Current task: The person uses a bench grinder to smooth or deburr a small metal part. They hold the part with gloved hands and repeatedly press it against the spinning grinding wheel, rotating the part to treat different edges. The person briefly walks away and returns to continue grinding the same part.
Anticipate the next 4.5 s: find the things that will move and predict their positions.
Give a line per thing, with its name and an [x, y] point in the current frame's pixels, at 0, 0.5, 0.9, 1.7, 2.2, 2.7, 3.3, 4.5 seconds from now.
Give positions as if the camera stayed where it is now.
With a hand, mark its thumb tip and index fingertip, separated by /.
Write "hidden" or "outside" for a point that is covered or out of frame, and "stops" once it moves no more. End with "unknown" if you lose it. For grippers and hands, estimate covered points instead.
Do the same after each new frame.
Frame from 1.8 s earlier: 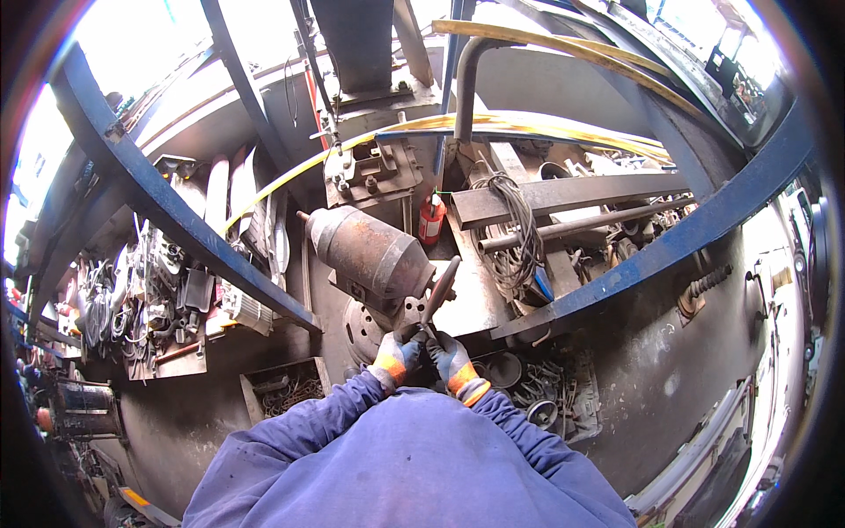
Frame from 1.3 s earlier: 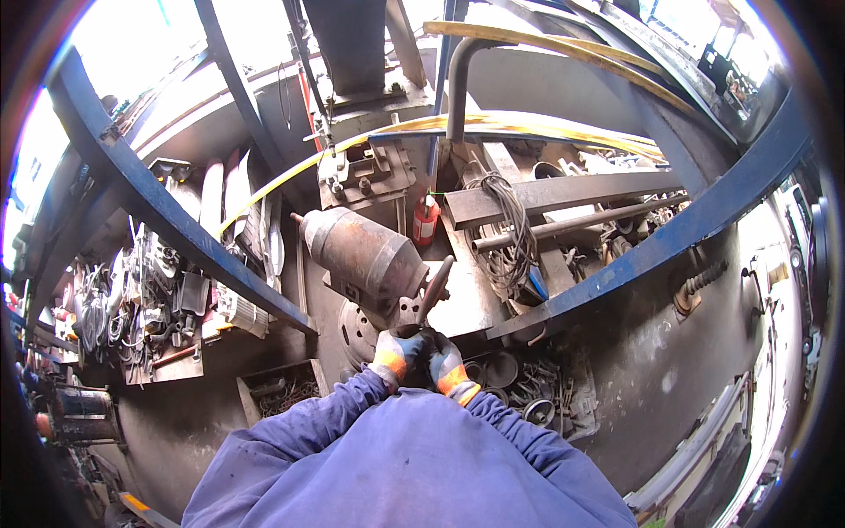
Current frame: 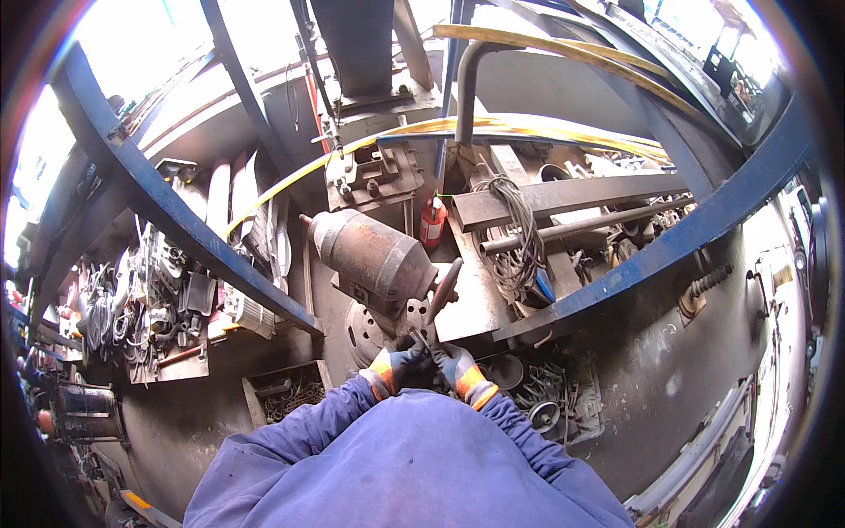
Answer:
right hand: [432, 347]/[431, 351] [431, 339]/[428, 338] [432, 339]/[425, 337] [430, 337]/[429, 331] [426, 339]/[430, 332] [432, 338]/[427, 336] [436, 340]/[439, 330] [428, 361]/[434, 349]

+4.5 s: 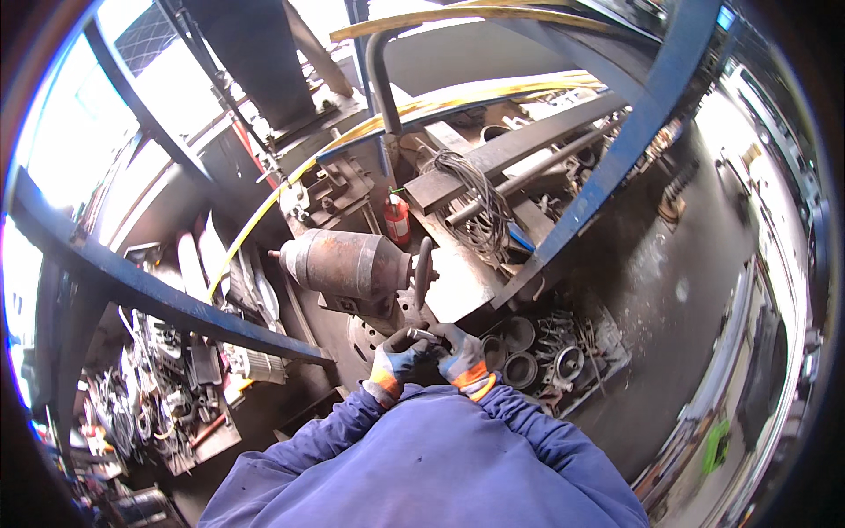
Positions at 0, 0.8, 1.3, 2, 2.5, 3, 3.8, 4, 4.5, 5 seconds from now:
small steel stud bolt: [424, 337] [507, 502] outside outside [728, 498] [726, 479] [725, 476] [731, 477] [735, 472] [739, 468]
left hand: [423, 341]/[423, 328] [497, 509]/[498, 499] outside outside/[669, 527] [735, 497]/[728, 496] [734, 483]/[729, 477] [726, 480]/[722, 476] [732, 478]/[728, 480] [747, 479]/[743, 482] [751, 472]/[747, 475]
right hand: [433, 345]/[435, 331] [532, 510]/[533, 502] outside outside [729, 502]/[729, 496] [723, 477]/[723, 475] [673, 504]/[673, 504] [673, 503]/[672, 503] [740, 489]/[738, 491] [746, 480]/[747, 480]

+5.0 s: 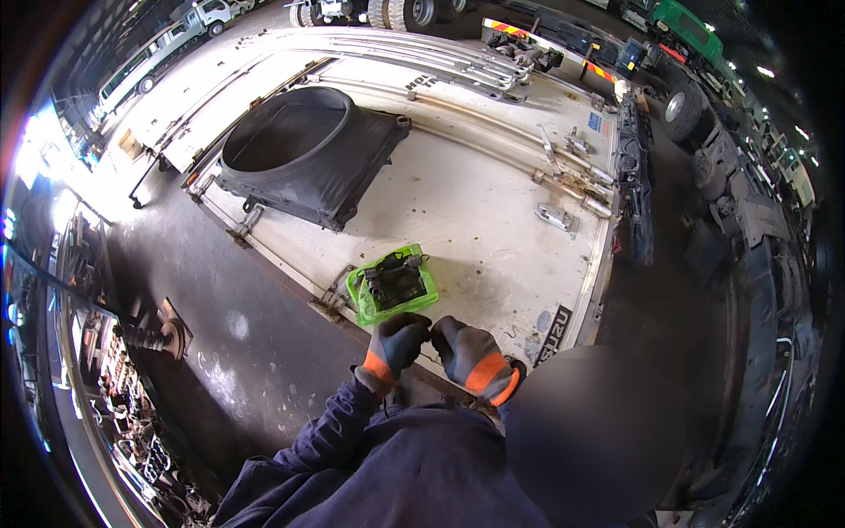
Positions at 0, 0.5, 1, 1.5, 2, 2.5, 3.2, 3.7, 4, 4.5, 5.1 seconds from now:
small steel stud bolt: [411, 347] [400, 336] [398, 347] [423, 337] [407, 300] hidden hidden hidden hidden hidden hidden
small dark metal nut: [433, 333] [405, 341] [412, 354] [431, 342] hidden hidden hidden hidden hidden hidden hidden
left hand: [419, 325]/[428, 324] [390, 318]/[401, 318] [399, 355]/[404, 336] [411, 346]/[422, 337] [313, 355]/[314, 352] [352, 295]/[352, 290] [594, 514]/[594, 504] [573, 463]/[574, 456] outside outside unknown
right hand: [440, 342]/[440, 333] [411, 342]/[408, 340] [414, 351]/[413, 350] [424, 337]/[421, 336] [408, 307]/[407, 305] [461, 379]/[464, 375] [347, 519]/[351, 518] outside unknown

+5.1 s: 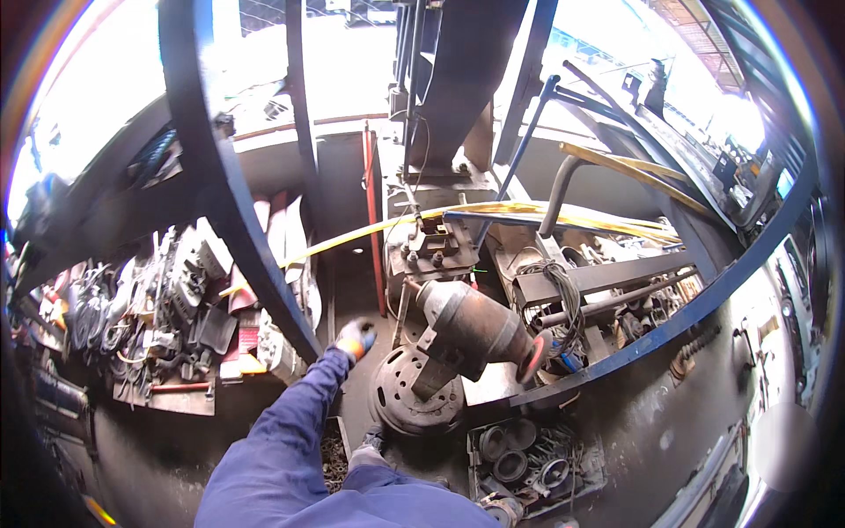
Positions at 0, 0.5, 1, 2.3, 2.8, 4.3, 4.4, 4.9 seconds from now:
small steel stud bolt: hidden [408, 253] [407, 258] [405, 265] [379, 345] [520, 437] [517, 435] [514, 409]
left hand: [380, 334]/[377, 327] [416, 266]/[416, 253] [412, 268]/[412, 257] [415, 272]/[413, 263] [372, 334]/[380, 341] [508, 433]/[505, 430] [513, 435]/[511, 430] [519, 407]/[518, 411]
right hand: [551, 525]/[554, 521] outside/[459, 524] outside outside/[432, 527] [418, 439]/[424, 433] [524, 434]/[518, 419] [518, 435]/[515, 419] [526, 408]/[514, 414]

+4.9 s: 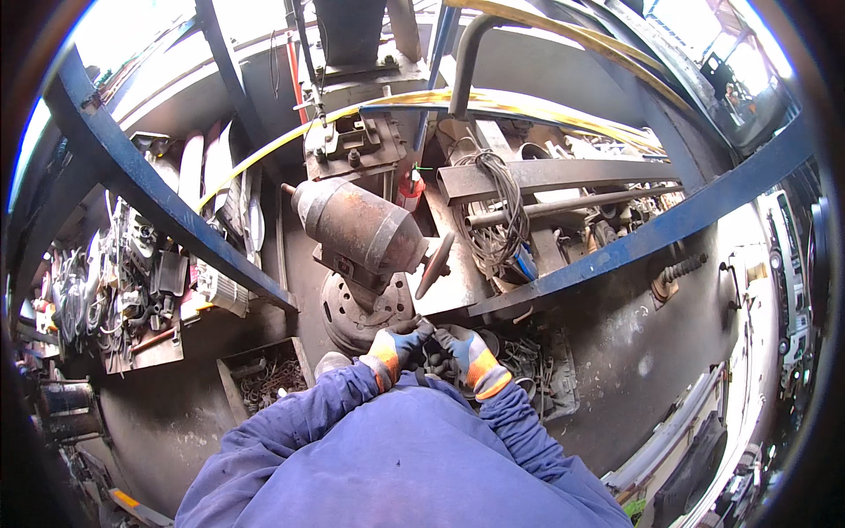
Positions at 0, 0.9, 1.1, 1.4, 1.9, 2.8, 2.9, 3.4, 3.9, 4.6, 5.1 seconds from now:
small steel stud bolt: [425, 329] [418, 315] stops
left hand: [429, 326]/[432, 330] [422, 312]/[422, 316] [422, 309]/[423, 314] [418, 310]/[420, 313] [421, 309]/[424, 311] [418, 312]/[419, 309] stops
right hand: [438, 327]/[427, 334] [428, 314]/[421, 314] [430, 313]/[422, 321] [423, 313]/[418, 321] [425, 313]/[416, 318] [427, 309]/[418, 320] [427, 310]/[420, 322] [424, 308]/[419, 323] [428, 310]/[419, 322] [421, 317]/[416, 328] [422, 316]/[417, 313]

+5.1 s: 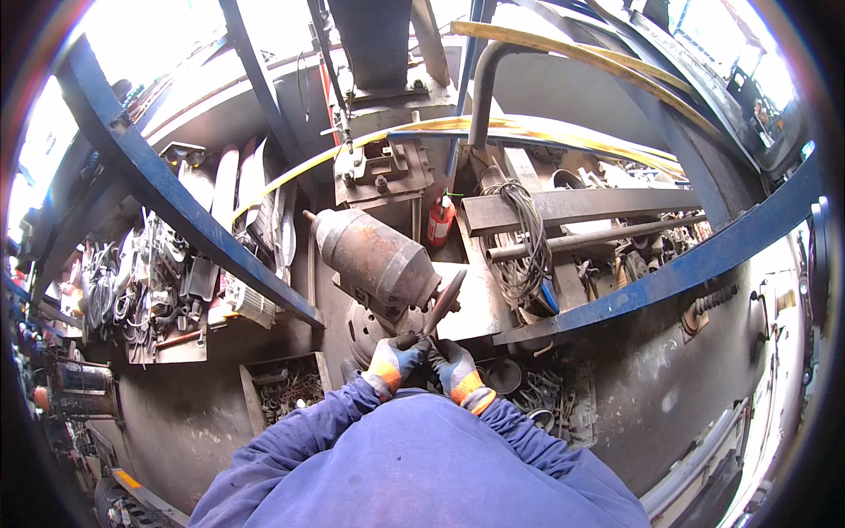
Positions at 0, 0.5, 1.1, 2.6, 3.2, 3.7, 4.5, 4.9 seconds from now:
right hand: [431, 348]/[427, 344] [433, 346]/[430, 352] [437, 345]/[427, 354] [434, 353]/[423, 346] [439, 348]/[434, 353] [445, 343]/[448, 341] [436, 344]/[433, 351] [442, 340]/[445, 357]

